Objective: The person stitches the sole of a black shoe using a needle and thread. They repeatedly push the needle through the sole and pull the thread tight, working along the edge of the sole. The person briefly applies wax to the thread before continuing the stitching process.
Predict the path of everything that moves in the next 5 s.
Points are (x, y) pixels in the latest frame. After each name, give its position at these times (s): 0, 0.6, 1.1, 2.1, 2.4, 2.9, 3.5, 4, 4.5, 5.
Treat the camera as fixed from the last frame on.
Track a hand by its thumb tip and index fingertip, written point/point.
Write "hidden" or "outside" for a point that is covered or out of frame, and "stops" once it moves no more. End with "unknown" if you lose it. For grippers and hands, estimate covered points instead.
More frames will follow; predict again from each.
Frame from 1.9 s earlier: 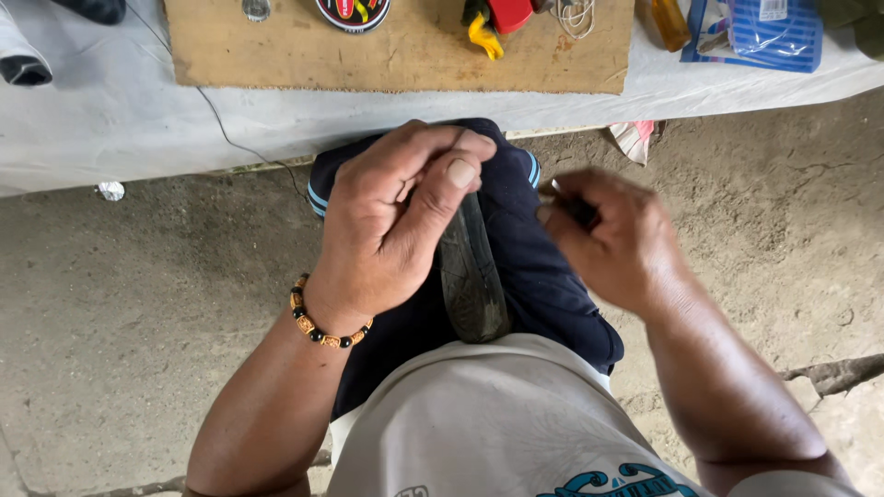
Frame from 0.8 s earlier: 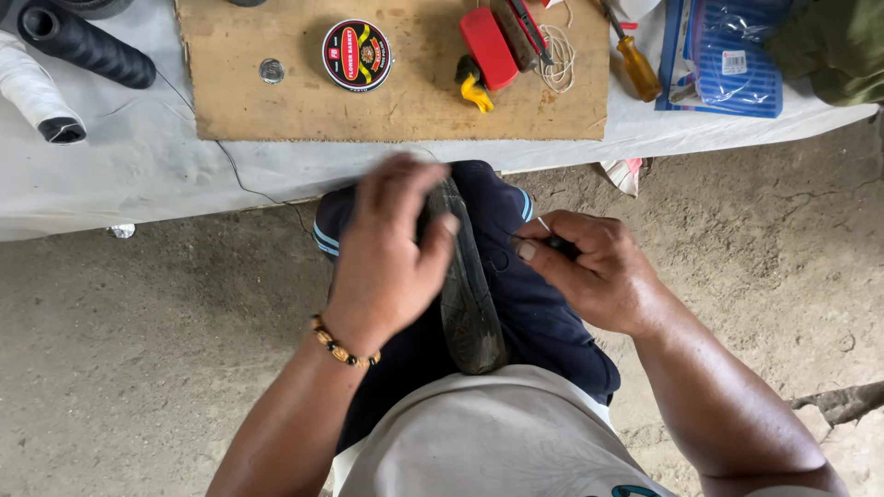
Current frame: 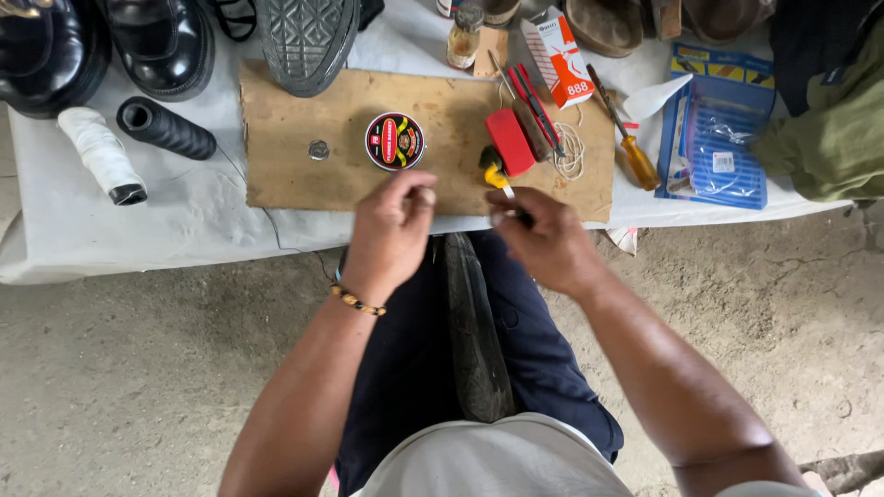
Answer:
red-handled stitching awl: (519, 214) (480, 172) (420, 105) (419, 127) stops
small amber glass bottle: (463, 41) (463, 41) (463, 41) (473, 167) (478, 198) (463, 203) (479, 222) (478, 196) (475, 103) (467, 119)
small metal bottle cap: (468, 17) (468, 17) (468, 17) (454, 153) (450, 192) (449, 204) (449, 218) (438, 201) (426, 201) (426, 200)
left hand: (426, 194)/(439, 183) (418, 175)/(419, 150) (426, 193)/(422, 176) (465, 165)/(438, 140) (484, 187)/(442, 205) (453, 168)/(440, 222) (455, 208)/(442, 228) (429, 184)/(440, 211) (420, 218)/(433, 178) (419, 217)/(436, 174)
right hand: (496, 218)/(490, 203) (469, 186)/(468, 154) (414, 121)/(414, 91) (462, 196)/(459, 161) (462, 225)/(465, 204) (474, 207)/(479, 187) (475, 239)/(471, 204) (459, 221)/(461, 178) (451, 127)/(471, 90) (467, 135)/(474, 81)

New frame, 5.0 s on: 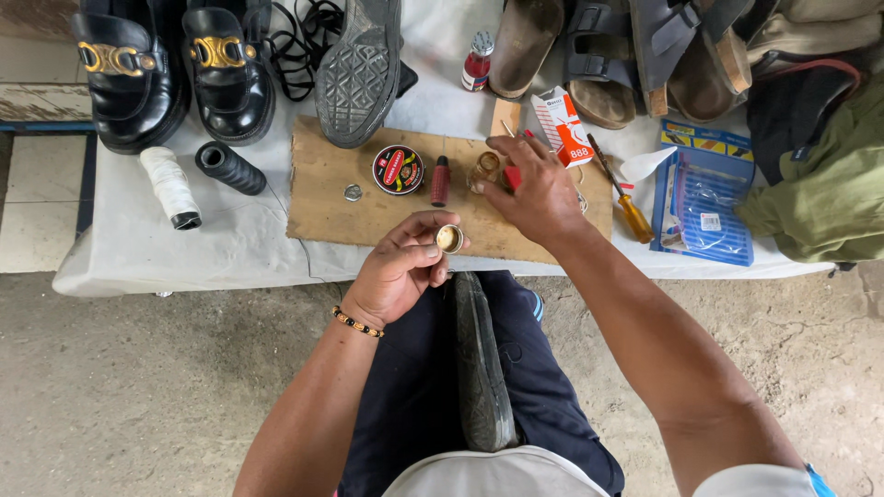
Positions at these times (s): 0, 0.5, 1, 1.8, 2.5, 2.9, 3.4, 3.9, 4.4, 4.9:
small amber glass bottle: (483, 173) (480, 177) (487, 175) (487, 175) (487, 119) (478, 107) (485, 106) stops
small metal bottle cap: (447, 237) (453, 245) (454, 228) (490, 163) (498, 106) (484, 87) stops
black stitching thread: (510, 347) (510, 347) (510, 347) (510, 347) (510, 347) (510, 347) (487, 236) (491, 233) (499, 241) (482, 237)
left hand: (439, 253)/(455, 216) (443, 259)/(459, 227) (449, 238)/(457, 210) (497, 174)/(494, 152) (456, 204)/(449, 156) (444, 195)/(444, 153) (473, 250)/(487, 224) (438, 214)/(444, 220) (493, 237)/(494, 242) (454, 218)/(453, 226)
right hand: (483, 186)/(491, 142) (481, 176)/(490, 173) (490, 186)/(497, 141) (530, 204)/(543, 172) (491, 117)/(496, 66) (475, 95)/(485, 49) (504, 252)/(508, 228) (554, 261)/(558, 257) (516, 259)/(526, 240) (514, 266)/(517, 258)

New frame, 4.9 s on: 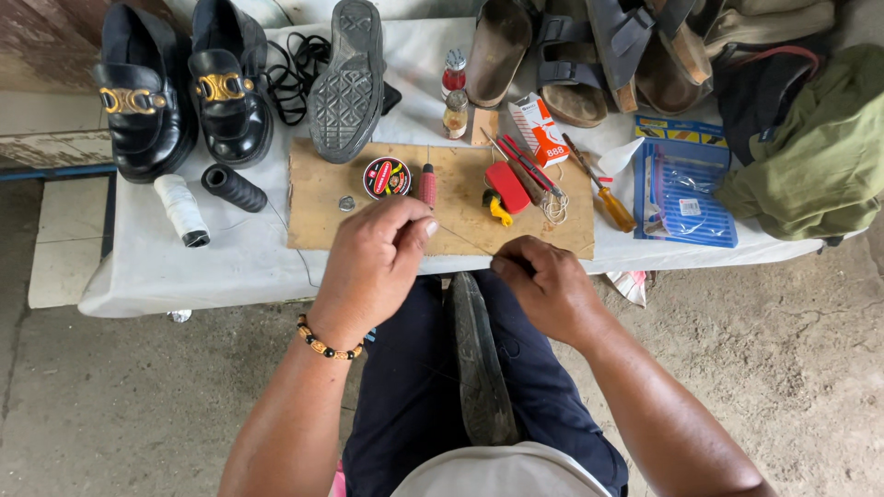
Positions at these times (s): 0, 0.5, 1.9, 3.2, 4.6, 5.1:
red-handled stitching awl: (427, 184) (427, 184) (427, 184) (423, 186) (535, 394) (551, 399)
black stitching thread: (466, 240) hidden (464, 239) hidden (490, 334) (475, 349)
left hand: (429, 219)/(430, 227) (445, 218)/(445, 222) (411, 214)/(419, 217) (389, 207)/(396, 211) (485, 404)/(483, 392) (457, 425)/(479, 405)
right hand: (497, 264)/(499, 257) (542, 247)/(534, 247) (511, 268)/(514, 269) (418, 210)/(428, 165) (520, 395)/(506, 375) (543, 406)/(547, 427)

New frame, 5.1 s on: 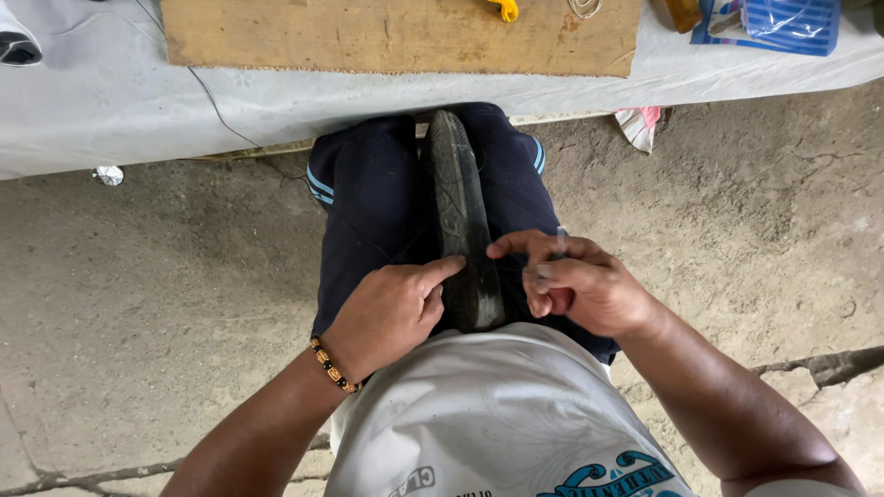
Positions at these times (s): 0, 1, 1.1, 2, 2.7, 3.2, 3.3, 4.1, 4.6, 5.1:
red-handled stitching awl: (558, 262) (509, 263) (509, 260) (551, 275) (549, 274) (561, 287) (564, 270) (559, 278) (557, 265) (556, 266)
black stitching thread: (457, 202) (415, 245) (414, 245) (495, 189) stops
left hand: (437, 288)/(463, 265) (429, 285)/(403, 290) (423, 289)/(397, 295) (478, 291)/(462, 260) (493, 300)/(472, 268) (503, 320)/(482, 268) (515, 318)/(475, 261) (504, 301)/(479, 272) stops
right hand: (541, 267)/(543, 290) (473, 284)/(507, 271) (475, 286)/(506, 274) (552, 277)/(526, 258) (544, 291)/(529, 271) (562, 305)/(547, 296) (565, 287)/(549, 274) stops

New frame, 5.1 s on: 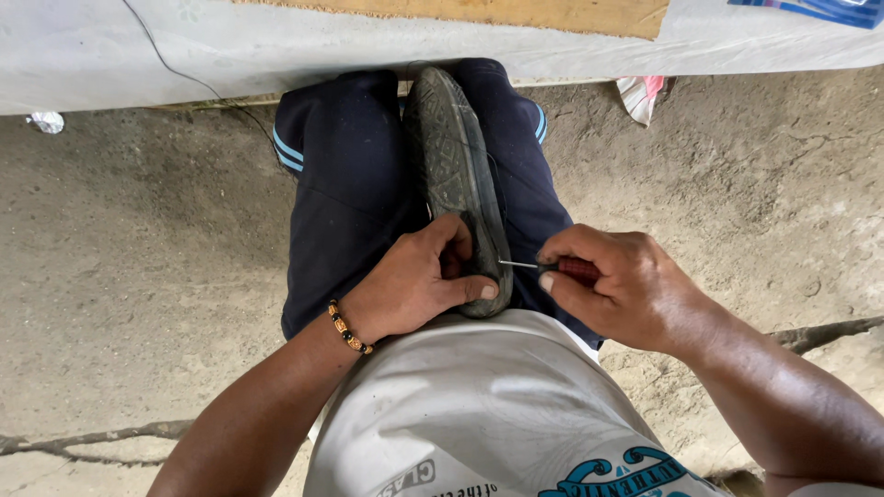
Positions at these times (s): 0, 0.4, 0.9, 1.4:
red-handled stitching awl: (568, 271) (567, 268) (556, 258) (547, 258)
right hand: (554, 277)/(546, 259) (552, 272)/(546, 259) (539, 265)/(538, 257) (524, 266)/(520, 258)

